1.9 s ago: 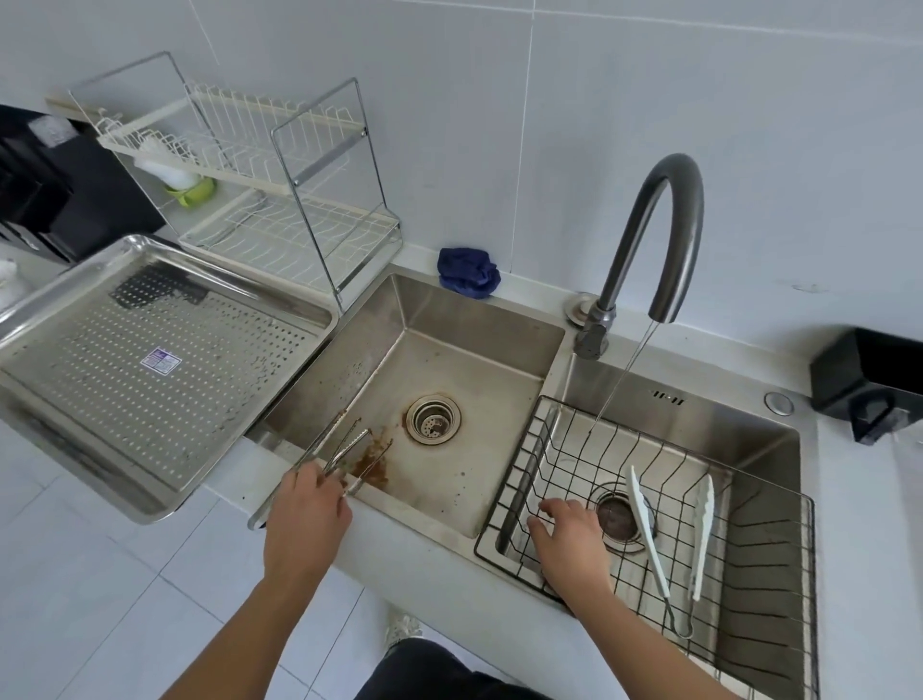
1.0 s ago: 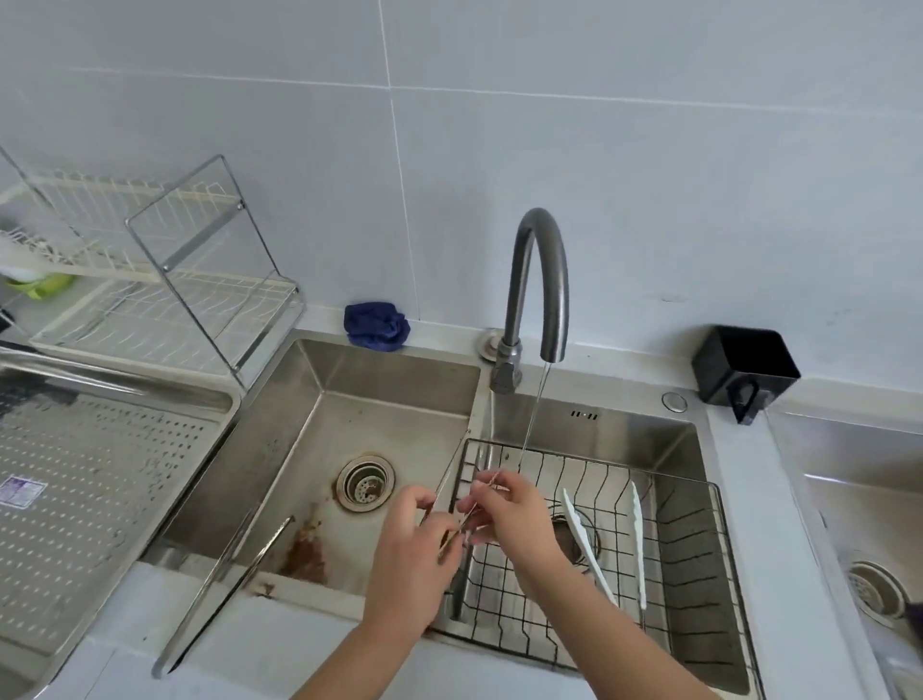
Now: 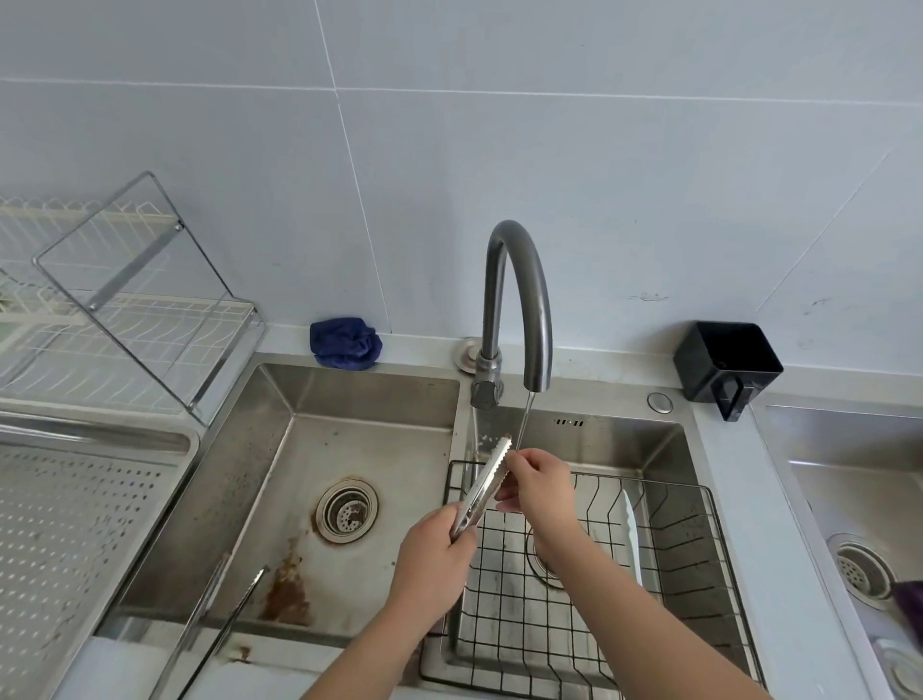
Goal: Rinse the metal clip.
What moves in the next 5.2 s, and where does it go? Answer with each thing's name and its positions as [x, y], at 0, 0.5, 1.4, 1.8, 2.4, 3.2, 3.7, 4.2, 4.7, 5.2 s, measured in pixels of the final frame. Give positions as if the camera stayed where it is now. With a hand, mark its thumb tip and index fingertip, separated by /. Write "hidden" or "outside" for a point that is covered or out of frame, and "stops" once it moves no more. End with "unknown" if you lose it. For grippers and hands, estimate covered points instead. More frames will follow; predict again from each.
metal tongs: [476, 499] [471, 501] [477, 502] [478, 504] [486, 485] [475, 486] [510, 469] [515, 463] [501, 472] [495, 463]
left hand: [470, 529]/[476, 541] [462, 530]/[466, 541] [477, 494]/[485, 512] [481, 492]/[493, 516] [492, 496]/[495, 500] [476, 501]/[483, 507] [503, 441]/[513, 482] [504, 429]/[540, 464] [513, 451]/[527, 468] [506, 484]/[503, 499]
right hand: [510, 463]/[498, 471] [515, 470]/[493, 469] [515, 441]/[506, 440] [506, 437]/[492, 447] [512, 439]/[518, 441] [505, 447]/[497, 447] [508, 422]/[512, 447] [515, 450]/[526, 473] [518, 453]/[520, 451] [528, 423]/[517, 440]

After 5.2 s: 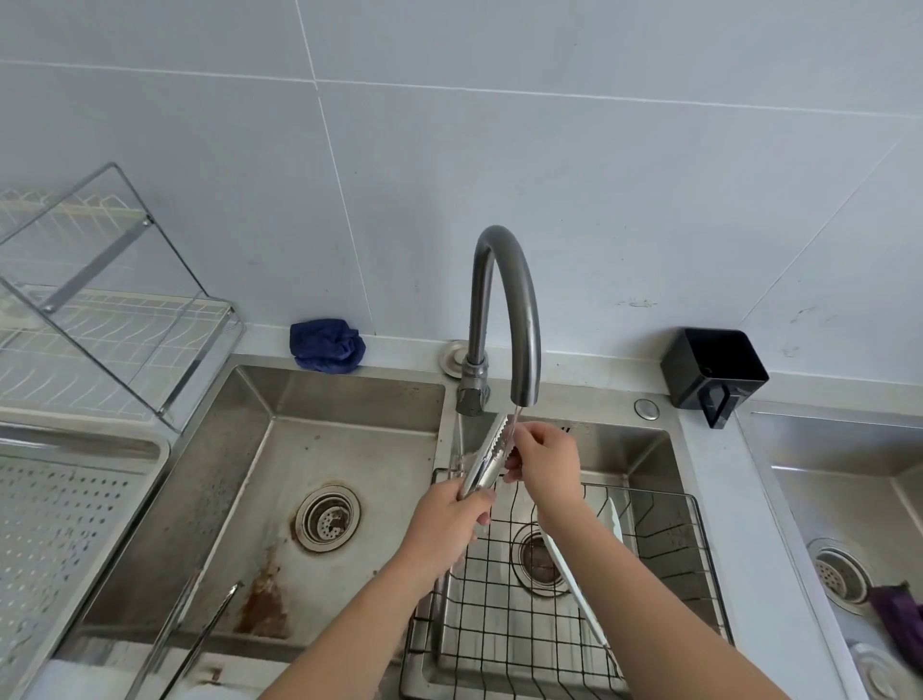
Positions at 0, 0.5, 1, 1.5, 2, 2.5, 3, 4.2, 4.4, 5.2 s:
metal tongs: [480, 473] [479, 468] [473, 464] [465, 465] [458, 464] [463, 472] [460, 482] [450, 475] [462, 471] [485, 459]
left hand: [491, 496]/[488, 511] [486, 491]/[485, 504] [483, 488]/[486, 492] [459, 497]/[454, 510] [453, 494]/[455, 507] [461, 495]/[464, 511] [452, 504]/[453, 520] [442, 495]/[434, 512] [457, 500]/[456, 511] [493, 471]/[495, 476]
right hand: [514, 432]/[503, 450] [516, 433]/[506, 454] [498, 441]/[493, 435] [507, 436]/[493, 452] [491, 442]/[482, 419] [492, 459]/[482, 440] [494, 453]/[472, 463] [498, 446]/[481, 457] [516, 425]/[487, 440] [504, 438]/[502, 437]

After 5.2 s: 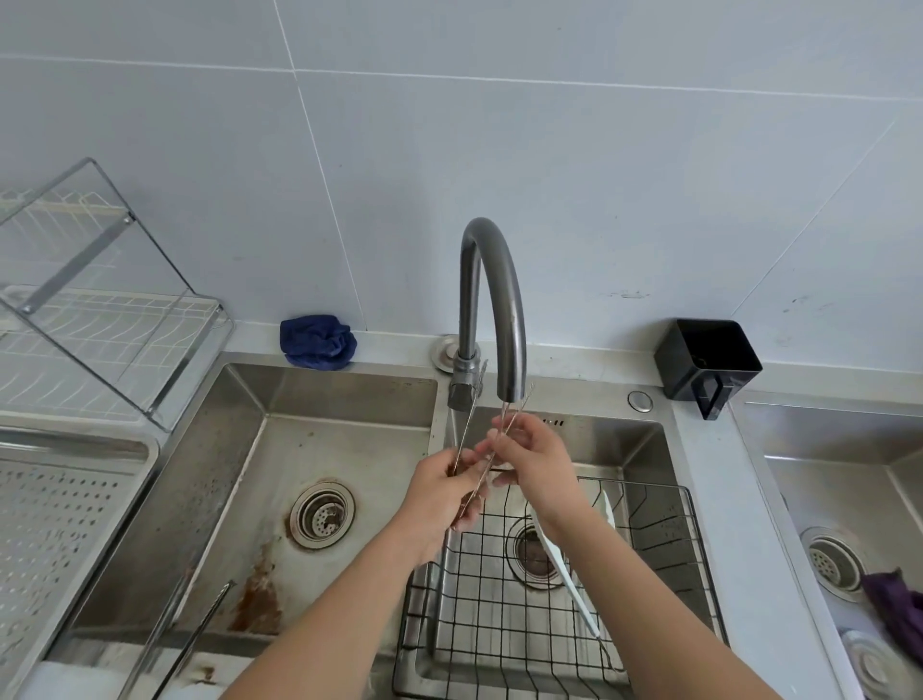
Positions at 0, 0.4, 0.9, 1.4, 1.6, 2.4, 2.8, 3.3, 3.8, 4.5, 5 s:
metal tongs: [476, 455] [468, 470] [464, 493] [426, 484] [426, 483] [475, 477] [482, 472] [480, 484] [479, 496] [469, 501] [467, 502]
left hand: [484, 467]/[487, 471] [465, 470]/[479, 507] [454, 495]/[467, 518] [400, 507]/[389, 518] [386, 510]/[381, 509] [475, 462]/[474, 516] [478, 425]/[499, 486] [477, 447]/[509, 516] [489, 442]/[505, 478] [476, 482]/[499, 508] [479, 469]/[509, 510]
right hand: [495, 433]/[492, 432] [479, 426]/[472, 443] [487, 451]/[506, 447] [479, 463]/[463, 457] [477, 467]/[463, 473] [482, 413]/[476, 407] [459, 393]/[468, 416] [518, 397]/[497, 417] [468, 392]/[471, 388] [487, 424]/[475, 433] [490, 412]/[476, 422]

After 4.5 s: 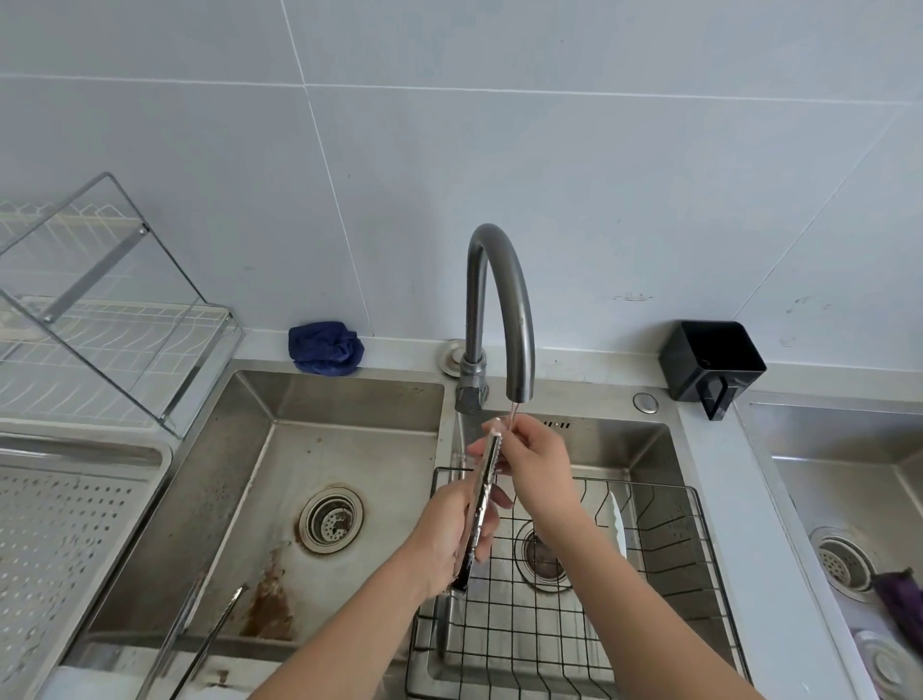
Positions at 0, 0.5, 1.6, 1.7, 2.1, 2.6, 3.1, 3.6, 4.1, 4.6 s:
metal tongs: [479, 502] [476, 503] [511, 468] [509, 473] [493, 428] [448, 423] [504, 429] [530, 489] [493, 454] [442, 421]
left hand: [485, 483]/[508, 509] [488, 470]/[519, 510] [531, 425]/[532, 454] [518, 411]/[528, 439] [492, 404]/[504, 399] [453, 386]/[474, 396] [480, 376]/[506, 405] [519, 438]/[531, 441] [477, 416]/[484, 403] [439, 383]/[443, 373]
right hand: [495, 425]/[484, 434] [498, 414]/[484, 424] [504, 452]/[499, 428] [502, 457]/[506, 414] [498, 440]/[500, 411] [456, 376]/[448, 442] [518, 448]/[503, 426] [536, 483]/[517, 489] [498, 459]/[493, 481] [451, 433]/[458, 447]

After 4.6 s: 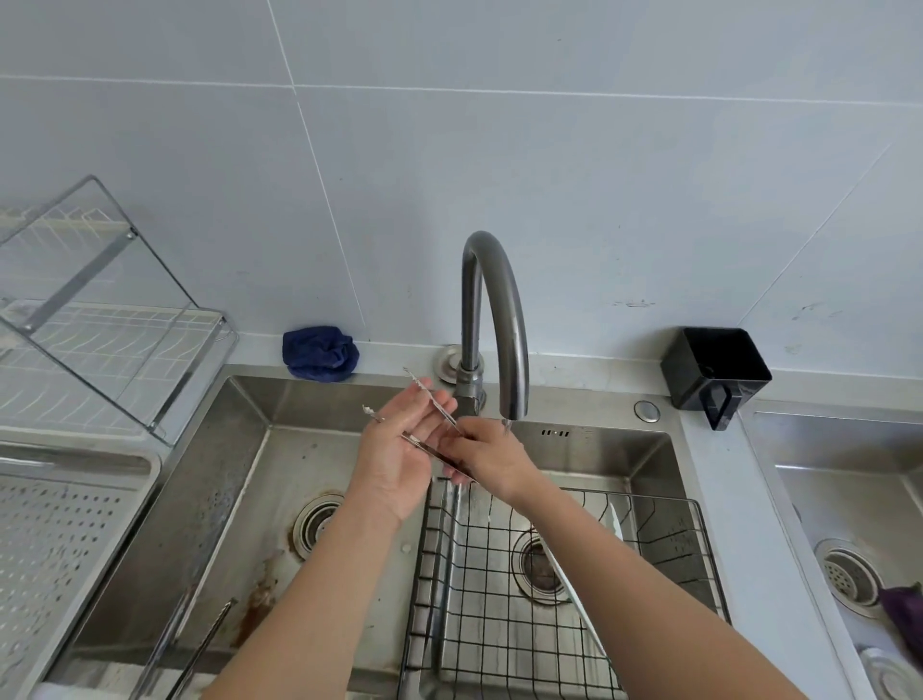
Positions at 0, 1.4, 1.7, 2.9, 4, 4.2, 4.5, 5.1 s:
metal tongs: [436, 433] [521, 501] [550, 594] [524, 616] hidden hidden [534, 621] [534, 621]
metal tongs: [179, 649] [179, 649] [179, 649] outside [400, 608] [421, 597] [437, 558] [453, 522]
left hand: [431, 395]/[436, 384] [465, 579]/[472, 538] [459, 583]/[465, 563] [239, 679]/[184, 657] [413, 584]/[402, 550] [440, 576]/[428, 543] [464, 545]/[430, 508] [456, 526]/[453, 537]
right hand: [445, 445]/[452, 459] [520, 506]/[524, 528] [540, 602]/[571, 587] [496, 627]/[503, 601] [479, 517]/[457, 522] [464, 505]/[443, 516] [478, 473]/[462, 485] [483, 488]/[471, 483]

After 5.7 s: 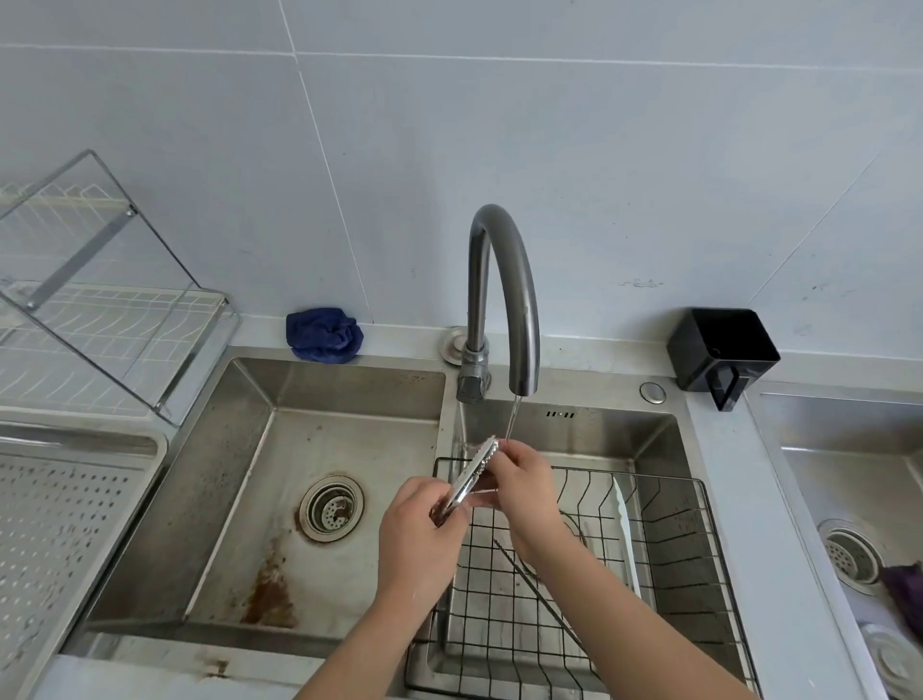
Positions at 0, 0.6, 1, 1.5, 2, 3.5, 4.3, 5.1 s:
metal tongs: [456, 497] [457, 495] [462, 493] [454, 498] [464, 497] [471, 483] [493, 495] [477, 506]
left hand: [461, 506]/[459, 513] [463, 505]/[470, 506] [468, 503]/[471, 505] [456, 509]/[464, 509] [469, 510]/[475, 508] [472, 483]/[477, 480] [495, 484]/[519, 494] [482, 479]/[503, 500]
right hand: [488, 457]/[473, 466] [485, 459]/[475, 465] [495, 459]/[482, 469] [484, 452]/[470, 463] [492, 448]/[478, 460] [494, 462]/[489, 459] [516, 418]/[507, 414] [488, 416]/[478, 434]

